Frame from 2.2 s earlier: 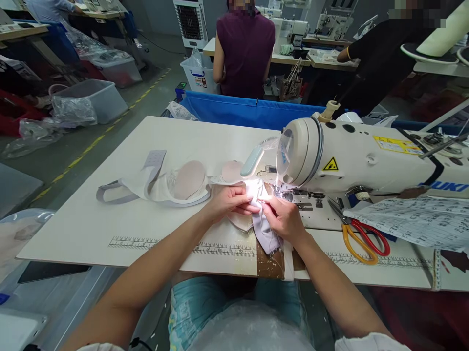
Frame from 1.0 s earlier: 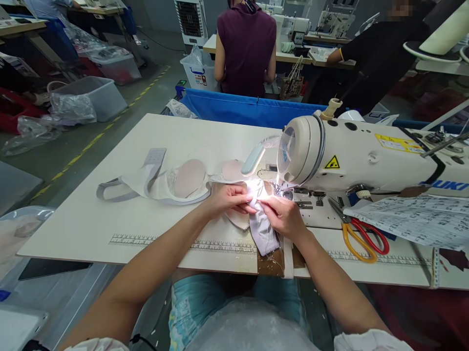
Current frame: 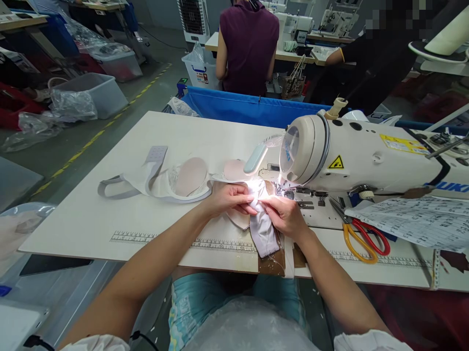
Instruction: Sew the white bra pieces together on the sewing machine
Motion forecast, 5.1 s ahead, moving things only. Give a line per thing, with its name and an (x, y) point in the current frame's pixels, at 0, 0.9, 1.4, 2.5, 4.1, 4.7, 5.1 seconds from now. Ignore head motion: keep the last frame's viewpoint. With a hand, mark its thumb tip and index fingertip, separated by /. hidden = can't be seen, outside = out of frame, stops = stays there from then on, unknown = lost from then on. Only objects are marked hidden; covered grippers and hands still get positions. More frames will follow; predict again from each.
right hand: (265, 205)/(257, 204) (265, 205)/(257, 205) (265, 205)/(257, 205) (265, 202)/(262, 197) outside unknown

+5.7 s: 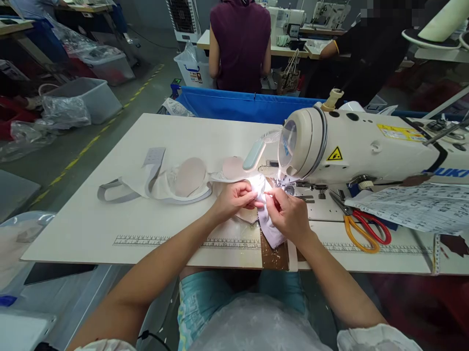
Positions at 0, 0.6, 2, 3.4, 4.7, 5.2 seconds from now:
right hand: (271, 197)/(267, 198) (267, 201)/(266, 206) (281, 208)/(276, 197) (268, 205)/(264, 205) (266, 204)/(263, 204) (264, 206)/(260, 202)

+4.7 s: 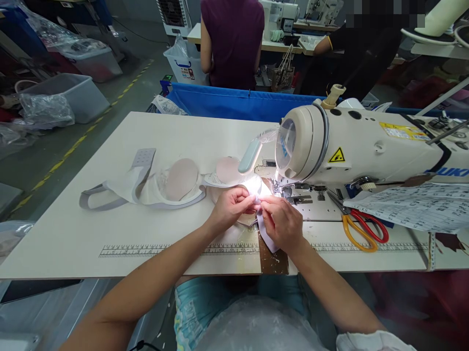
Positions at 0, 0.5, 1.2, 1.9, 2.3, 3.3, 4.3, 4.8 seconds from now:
white bra with pale pink cups: (202, 181) (202, 182) (202, 181) (202, 183) (196, 179) (196, 177) stops
left hand: (261, 195)/(252, 204) (261, 197)/(252, 206) (260, 197)/(252, 208) (260, 195)/(250, 205) (254, 189)/(252, 194) (250, 185)/(245, 198) (250, 187)/(247, 196) unknown
right hand: (264, 208)/(260, 207) (262, 210)/(257, 206) (259, 211)/(251, 208) (255, 212)/(249, 210) (253, 202)/(253, 208) (246, 196)/(247, 203) stops

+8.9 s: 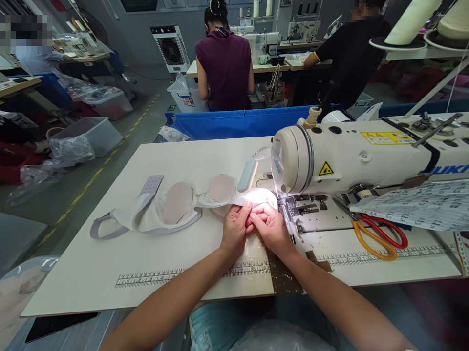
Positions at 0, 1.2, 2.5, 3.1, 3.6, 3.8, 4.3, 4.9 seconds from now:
white bra with pale pink cups: (197, 201) (197, 202) (198, 202) (199, 204) (197, 204) (200, 207) (206, 207) (208, 206)
right hand: (248, 213)/(252, 217) (248, 213)/(251, 216) (253, 210)/(253, 215) (271, 207)/(267, 210) (289, 217)/(293, 228) (293, 217)/(287, 214) (268, 210)/(270, 217) (272, 210)/(271, 213)

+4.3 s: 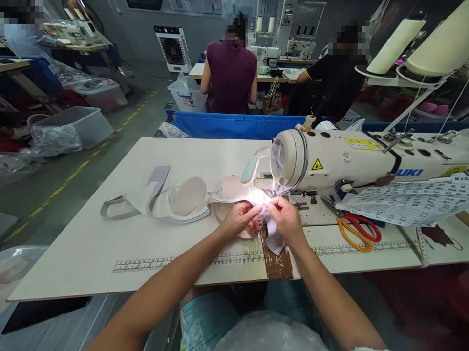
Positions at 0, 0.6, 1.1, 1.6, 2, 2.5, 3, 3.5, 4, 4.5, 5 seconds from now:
white bra with pale pink cups: (210, 197) (211, 196) (212, 197) (211, 197) (211, 197) (212, 197) (213, 197) (215, 198) (214, 206) stops
left hand: (267, 207)/(262, 218) (265, 207)/(257, 218) (264, 217)/(264, 227) (264, 206)/(258, 217) (266, 208)/(262, 217) (264, 206)/(264, 225) (266, 212)/(248, 228) (249, 221)/(250, 231) (214, 259)/(219, 264) (231, 236)/(232, 236) (266, 229)/(263, 237)
right hand: (266, 203)/(267, 209) (269, 202)/(267, 206) (273, 203)/(273, 211) (270, 204)/(270, 211) (268, 205)/(268, 210) (281, 199)/(279, 205) (285, 200)/(283, 202) (283, 205)/(280, 207) (268, 219)/(266, 222) (271, 227)/(269, 228) (295, 214)/(292, 214)

